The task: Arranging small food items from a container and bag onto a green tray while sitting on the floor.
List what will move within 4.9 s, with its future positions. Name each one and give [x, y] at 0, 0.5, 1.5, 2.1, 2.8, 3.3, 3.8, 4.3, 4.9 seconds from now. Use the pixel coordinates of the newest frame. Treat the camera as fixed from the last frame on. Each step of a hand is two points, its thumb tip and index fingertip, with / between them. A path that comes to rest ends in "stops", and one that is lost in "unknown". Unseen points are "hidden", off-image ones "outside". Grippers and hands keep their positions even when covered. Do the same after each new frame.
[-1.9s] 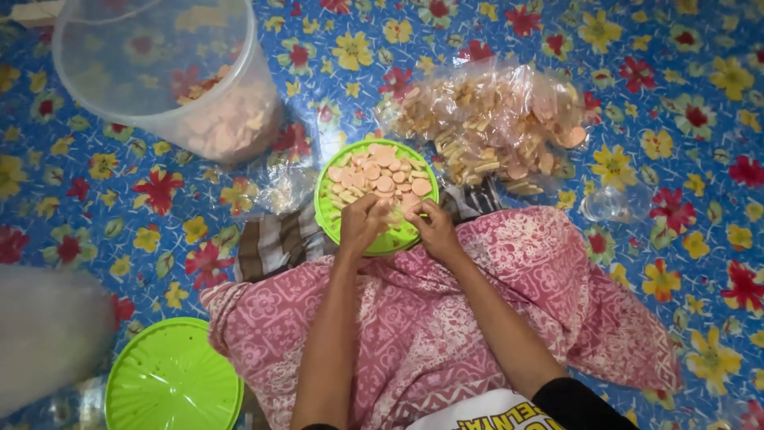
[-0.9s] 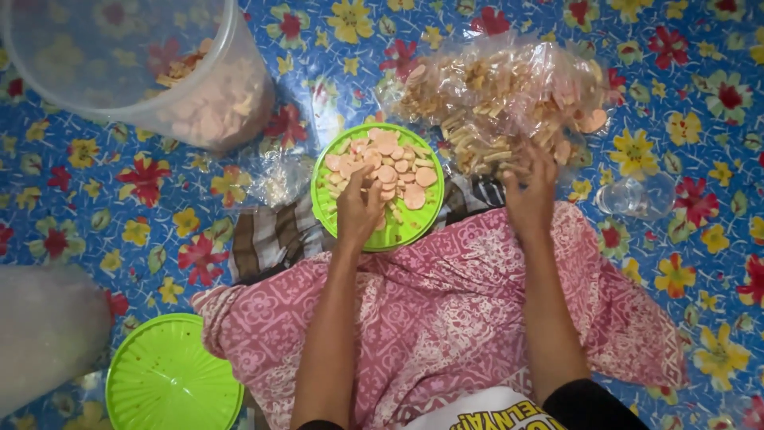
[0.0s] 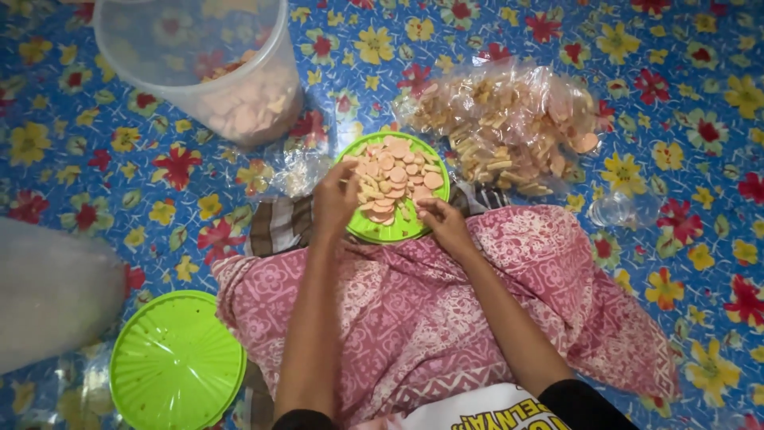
small clear bag for round crackers: hidden hidden hidden [314, 172] [401, 211] [410, 202] [412, 196] [411, 197] [407, 204]
left hand: [357, 179]/[359, 163] [287, 173]/[287, 163] [301, 174]/[301, 172] [312, 165]/[308, 162] [388, 216]/[397, 203] [402, 203]/[403, 195] [415, 202]/[411, 199] [406, 196]/[402, 197] [405, 208]/[397, 210]
right hand: [421, 216]/[418, 201] [417, 215]/[415, 200] [410, 211]/[409, 200] [414, 213]/[413, 202] [412, 215]/[411, 209] [420, 201]/[420, 194] [413, 203]/[413, 201] [409, 208]/[413, 205] [416, 214]/[407, 211]

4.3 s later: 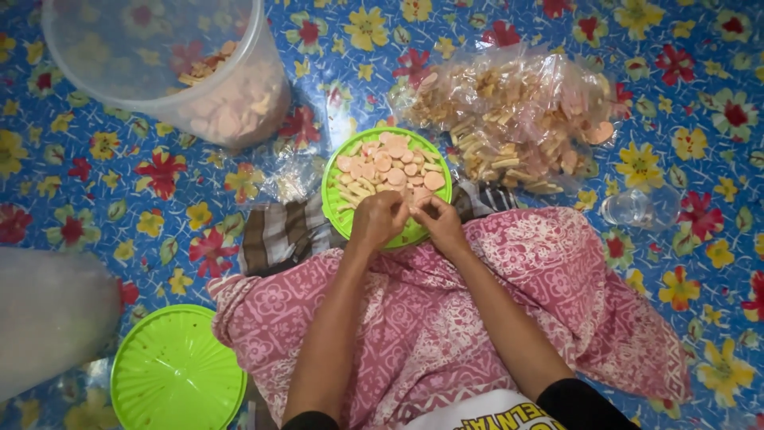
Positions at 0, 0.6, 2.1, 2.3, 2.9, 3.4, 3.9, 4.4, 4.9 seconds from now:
small clear bag for round crackers: [412, 203] [408, 213] [415, 198] [401, 186] [383, 174] [392, 198] [399, 210] [405, 209] [410, 206]
round pink cracker: hidden hidden hidden hidden hidden [413, 194] [412, 202] [405, 209] [405, 205]
left hand: [407, 205]/[403, 206] [406, 219]/[397, 220] [412, 214]/[412, 192] [398, 196]/[393, 178] [379, 182]/[366, 164] [384, 208]/[380, 188] [391, 219]/[390, 199] [401, 217]/[404, 192] [405, 211]/[409, 192]
right hand: [411, 214]/[415, 210] [418, 222]/[408, 221] [421, 212]/[414, 203] [417, 205]/[412, 192] [404, 199]/[412, 189] [426, 201]/[431, 188] [426, 208]/[429, 194] [416, 212]/[419, 197] [415, 203]/[420, 195]

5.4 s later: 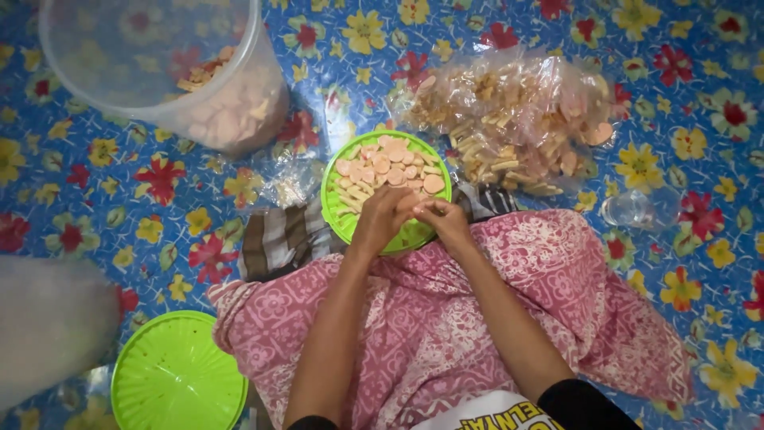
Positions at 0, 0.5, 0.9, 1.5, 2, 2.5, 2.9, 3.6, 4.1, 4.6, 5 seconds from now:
small clear bag for round crackers: [411, 205] [411, 212] [411, 217] [407, 206] [406, 200] [410, 199] [397, 199] [401, 206] [408, 200] [410, 194] [406, 203]
left hand: [411, 216]/[411, 191] [408, 222]/[409, 194] [415, 231]/[412, 199] [399, 207]/[402, 178] [396, 197]/[405, 180] [402, 209]/[400, 188] [391, 207]/[386, 187] [398, 222]/[393, 198] [395, 213]/[392, 190] [408, 213]/[403, 178] [397, 201]/[390, 170]
right hand: [411, 213]/[417, 206] [413, 215]/[420, 204] [413, 219]/[420, 209] [420, 212]/[424, 207] [420, 203]/[426, 201] [428, 195]/[425, 191] [424, 217]/[427, 193] [430, 201]/[435, 188] [431, 197]/[437, 187] [422, 197]/[424, 188] [415, 204]/[420, 193]

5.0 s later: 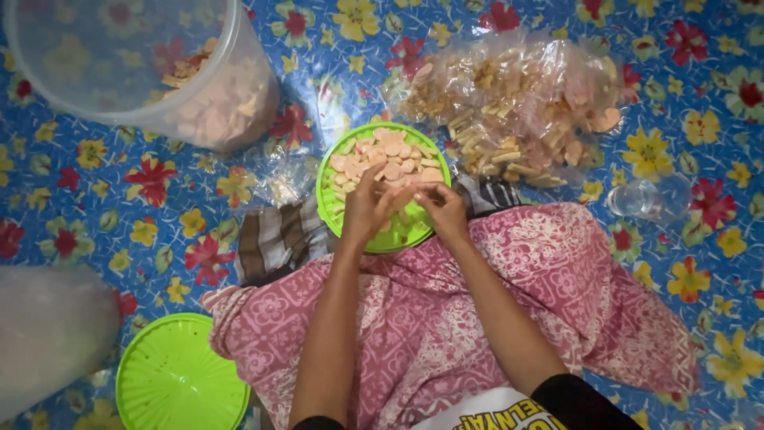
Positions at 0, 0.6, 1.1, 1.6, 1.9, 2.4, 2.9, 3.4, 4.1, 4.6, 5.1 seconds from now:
small clear bag for round crackers: [402, 198] [402, 208] [399, 214] [395, 212] [396, 207] [430, 182] [568, 145] [571, 154] stops
left hand: [394, 196]/[385, 163] [397, 205]/[394, 197] [399, 211]/[397, 206] [392, 199]/[385, 201] [390, 189]/[384, 193] [366, 165]/[367, 155] [364, 175]/[360, 162] [291, 176]/[285, 158] [293, 197]/[277, 181] [285, 182]/[275, 177] [308, 197]/[307, 160]
right hand: [412, 197]/[417, 186] [414, 207]/[420, 190] [404, 216]/[407, 211] [405, 211]/[409, 209] [406, 205]/[411, 204] [441, 182]/[443, 186] [583, 156]/[608, 129] [425, 222]/[423, 205] [417, 215]/[415, 203] [412, 215]/[411, 204] [409, 218]/[408, 207]

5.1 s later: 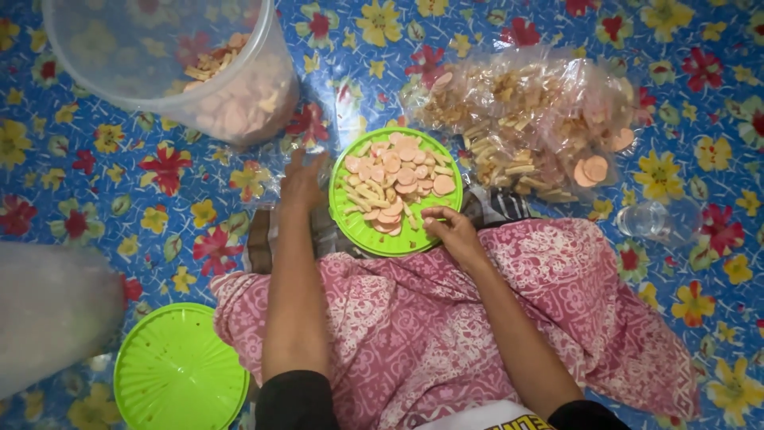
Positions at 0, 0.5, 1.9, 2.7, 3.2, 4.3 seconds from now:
small clear plastic bag: hidden hidden [409, 222] [425, 194] [414, 215] [426, 221]
bunch of empty clear plastic bags: [304, 165] [292, 152] [394, 228] [273, 183] stops
left hand: [323, 195]/[325, 157] [290, 154]/[282, 135] [381, 214]/[393, 196] [371, 181]/[362, 168] [397, 202]/[404, 195] [431, 225]/[430, 218]
right hand: [425, 223]/[424, 211] [428, 219]/[427, 207] [431, 217]/[430, 214] [446, 203]/[444, 197] [430, 218]/[430, 205] [429, 218]/[428, 215]

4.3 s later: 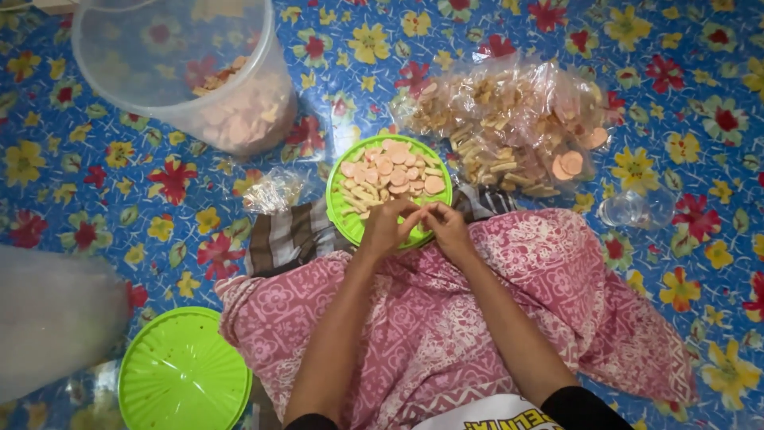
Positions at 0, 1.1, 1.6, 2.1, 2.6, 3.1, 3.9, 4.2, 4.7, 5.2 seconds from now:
small clear plastic bag: [418, 215] [413, 213] [409, 213] [417, 215] [408, 192] [403, 183] [403, 198] [406, 204] [408, 208] [405, 193]
round pink cracker: hidden hidden [434, 182] [434, 182] [434, 182] [437, 184] [426, 193] [419, 201] [407, 208] hidden
left hand: [421, 216]/[420, 211] [409, 210]/[403, 210] [393, 205]/[392, 191] [415, 230]/[410, 207] [401, 199]/[394, 184] [399, 188]/[389, 171] [402, 206]/[401, 190] [405, 214]/[403, 194] [408, 220]/[411, 193] [393, 202]/[394, 181]
right hand: [421, 214]/[420, 211] [423, 213]/[416, 216] [428, 219]/[423, 219] [422, 224]/[417, 219] [436, 200]/[433, 188] [440, 197]/[439, 179] [433, 193]/[436, 184] [426, 203]/[428, 191] [419, 210]/[422, 198] [419, 191]/[420, 183]

